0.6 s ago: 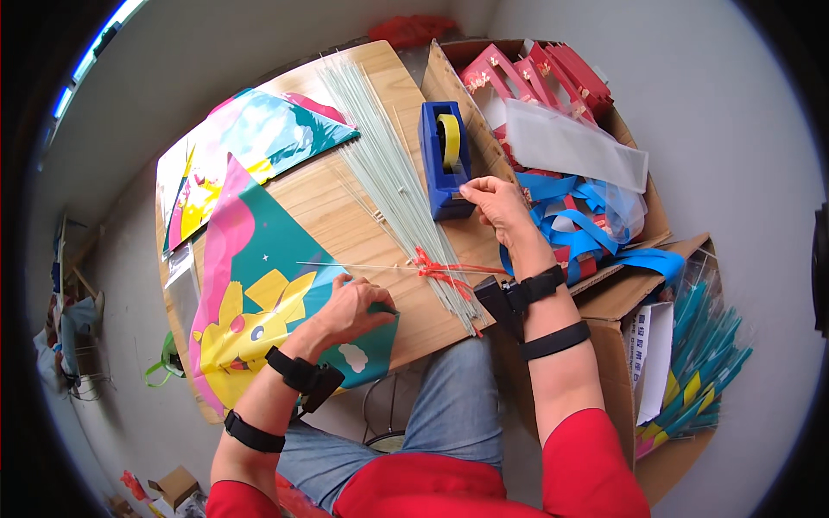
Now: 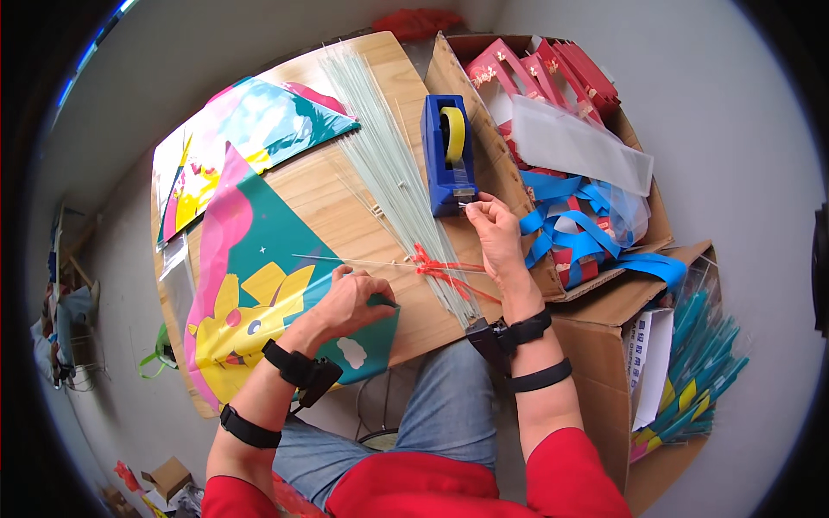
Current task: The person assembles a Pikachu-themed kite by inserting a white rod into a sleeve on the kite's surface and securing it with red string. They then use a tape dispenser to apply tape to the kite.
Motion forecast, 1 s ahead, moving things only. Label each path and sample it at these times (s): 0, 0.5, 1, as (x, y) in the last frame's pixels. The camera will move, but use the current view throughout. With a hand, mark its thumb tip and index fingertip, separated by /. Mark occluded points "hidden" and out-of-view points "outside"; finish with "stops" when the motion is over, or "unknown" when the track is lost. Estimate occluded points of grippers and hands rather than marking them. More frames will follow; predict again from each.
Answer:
right hand: (470, 208)/(467, 210) (479, 211)/(474, 211) (455, 215)/(457, 215)

